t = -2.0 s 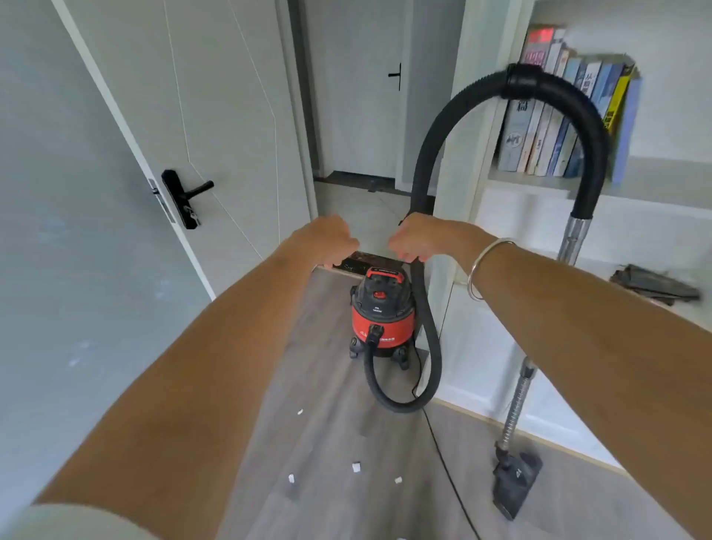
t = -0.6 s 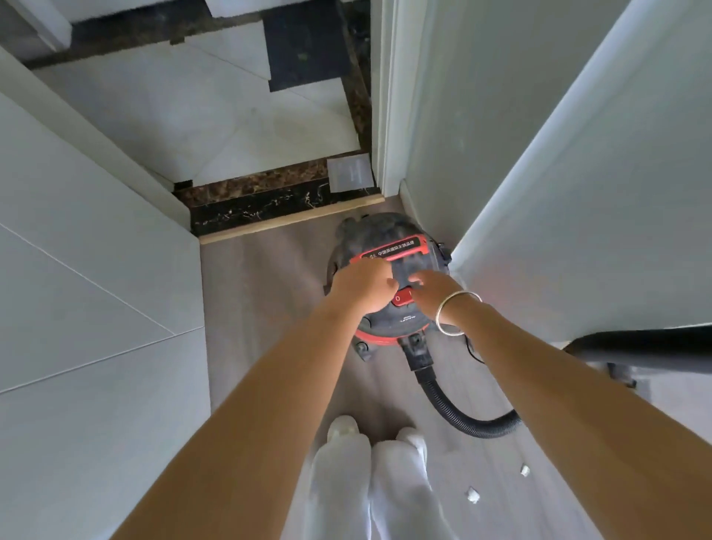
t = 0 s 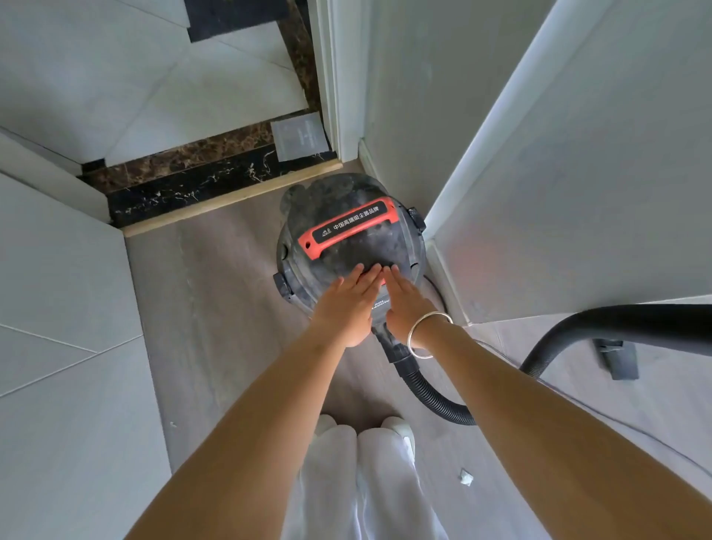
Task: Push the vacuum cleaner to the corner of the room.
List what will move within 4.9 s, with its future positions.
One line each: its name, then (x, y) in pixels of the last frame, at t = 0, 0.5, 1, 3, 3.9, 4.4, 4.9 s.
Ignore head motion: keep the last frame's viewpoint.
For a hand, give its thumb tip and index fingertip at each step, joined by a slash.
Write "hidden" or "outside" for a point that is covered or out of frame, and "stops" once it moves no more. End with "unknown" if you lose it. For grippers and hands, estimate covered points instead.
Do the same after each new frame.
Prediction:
vacuum cleaner wand with black hose and floor nozzle: (612, 343) (612, 343) (612, 343) outside outside outside outside
left hand: (368, 306)/(379, 266) (384, 295)/(390, 262) (652, 393)/(608, 392) unknown
right hand: (391, 309)/(387, 264) (407, 306)/(405, 288) (637, 503)/(626, 496) outside outside outside outside

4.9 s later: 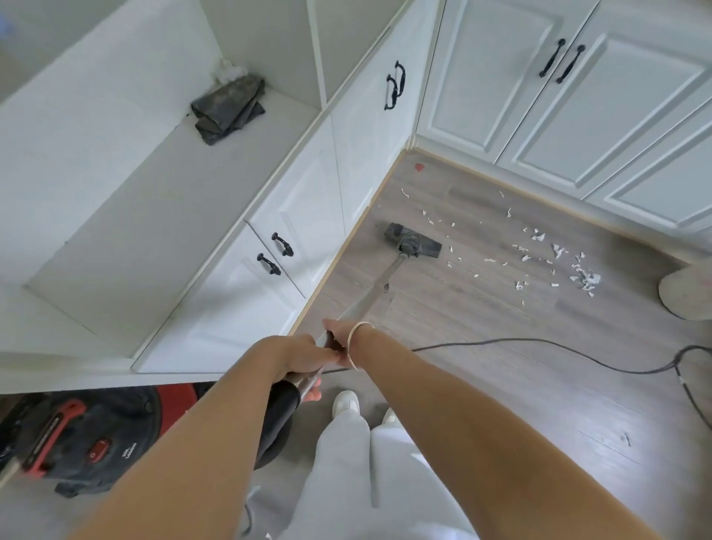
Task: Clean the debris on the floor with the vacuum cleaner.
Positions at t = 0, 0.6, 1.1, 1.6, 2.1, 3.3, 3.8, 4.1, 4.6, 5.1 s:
vacuum cleaner wand with black hose and floor nozzle: (354, 312) (354, 299) (380, 239) (416, 207) (426, 238) (426, 327) (426, 335) (471, 322) (543, 309) (593, 287)
left hand: (350, 361)/(321, 369) (338, 336)/(331, 342) (375, 263)/(372, 271) (420, 233)/(420, 236) (442, 269)/(427, 273) (390, 394)/(385, 389) (384, 393)/(387, 391) (440, 374)/(446, 371) (524, 344)/(535, 345) (579, 319)/(594, 315)
right hand: (325, 324)/(329, 339) (324, 309)/(331, 317) (360, 246)/(366, 251) (404, 218)/(408, 224) (409, 252)/(408, 252) (388, 342)/(395, 356) (390, 349)/(389, 359) (444, 329)/(458, 332) (519, 308)/(527, 320) (570, 285)/(576, 295)

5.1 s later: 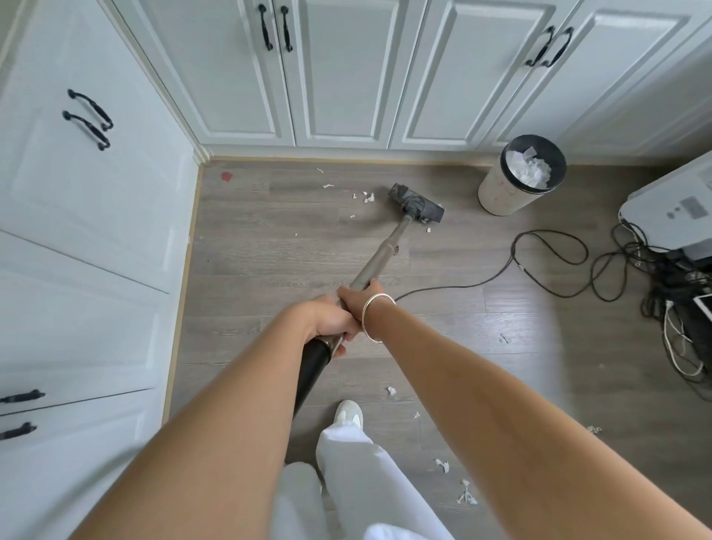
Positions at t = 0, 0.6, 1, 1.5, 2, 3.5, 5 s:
vacuum cleaner wand with black hose and floor nozzle: (367, 275) (382, 264) (319, 266) (258, 255) (228, 244) (276, 264) (308, 321)
left hand: (342, 337)/(349, 329) (361, 317)/(364, 310) (289, 329)/(286, 319) (237, 323)/(236, 322) (207, 311)/(214, 308) (262, 335)/(260, 333) (279, 399)/(277, 396)
right hand: (338, 290)/(358, 289) (344, 271)/(366, 283) (289, 280)/(310, 283) (232, 281)/(242, 293) (199, 269)/(230, 266) (260, 297)/(270, 301) (273, 341)/(302, 337)

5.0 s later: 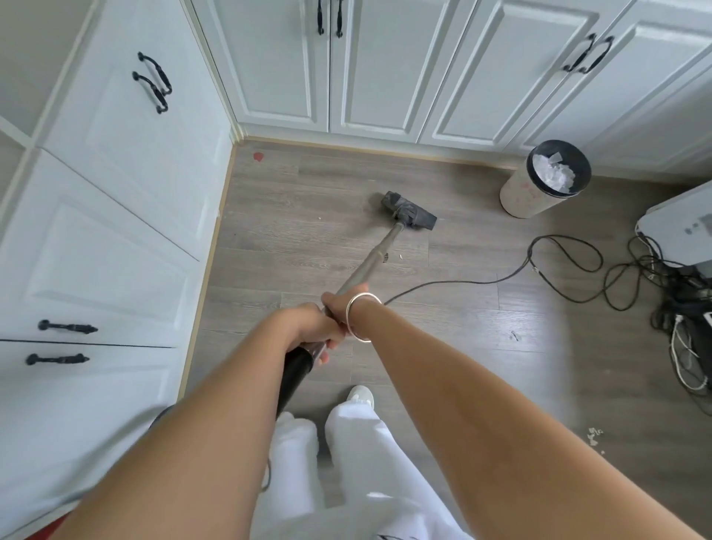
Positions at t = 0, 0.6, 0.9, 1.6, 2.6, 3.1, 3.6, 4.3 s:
vacuum cleaner wand with black hose and floor nozzle: (356, 278) (274, 371) (249, 386) (227, 324) (239, 353) (304, 330) (344, 332) (327, 456)
left hand: (329, 342)/(328, 339) (222, 452)/(222, 449) (203, 481)/(209, 466) (225, 400)/(224, 397) (191, 443)/(193, 439) (285, 406)/(281, 405) (320, 404)/(315, 407) (242, 519)/(252, 500)
right hand: (321, 295)/(344, 297) (237, 382)/(263, 384) (213, 411)/(244, 399) (213, 355)/(234, 346) (194, 378)/(237, 363) (274, 353)/(293, 352) (315, 352)/(318, 364) (273, 453)/(265, 474)

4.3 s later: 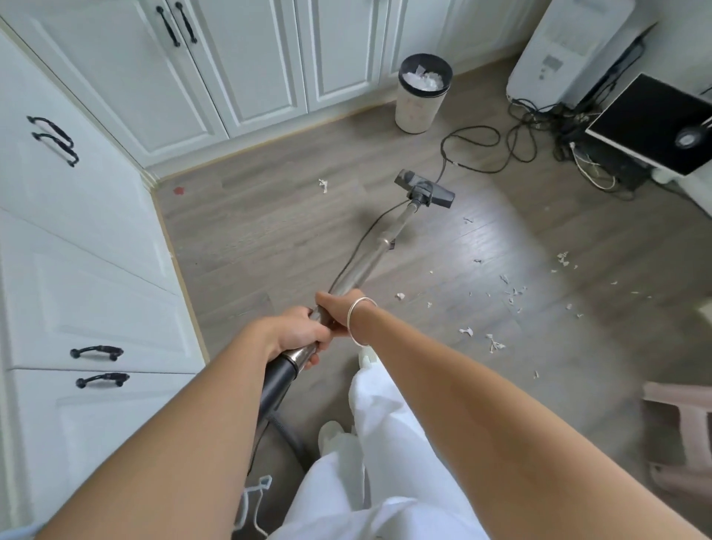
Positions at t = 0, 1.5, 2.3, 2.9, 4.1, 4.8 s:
vacuum cleaner wand with black hose and floor nozzle: (356, 276) (313, 197) (337, 249) (357, 282) (501, 245) (501, 245)
left hand: (321, 347)/(321, 334) (326, 238)/(320, 237) (335, 308)/(336, 303) (340, 353)/(337, 343) (487, 288)/(489, 282) (483, 291)/(482, 287)
right hand: (318, 303)/(320, 314) (302, 218)/(311, 229) (324, 279)/(329, 284) (331, 306)/(338, 319) (475, 256)/(473, 270) (470, 260)/(477, 275)

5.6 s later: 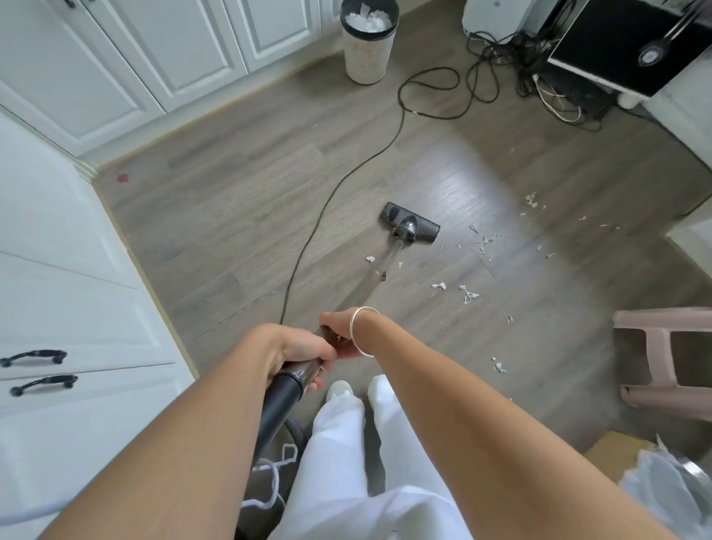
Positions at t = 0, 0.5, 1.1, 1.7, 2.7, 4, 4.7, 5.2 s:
vacuum cleaner wand with black hose and floor nozzle: (356, 298) (387, 354) (359, 454) (324, 531) (443, 491) outside outside outside
left hand: (326, 370)/(320, 368) (356, 437)/(355, 440) outside outside outside outside outside outside
right hand: (322, 329)/(324, 342) (348, 384)/(355, 406) (322, 507)/outside outside (409, 503)/(415, 512) (464, 537)/outside outside outside

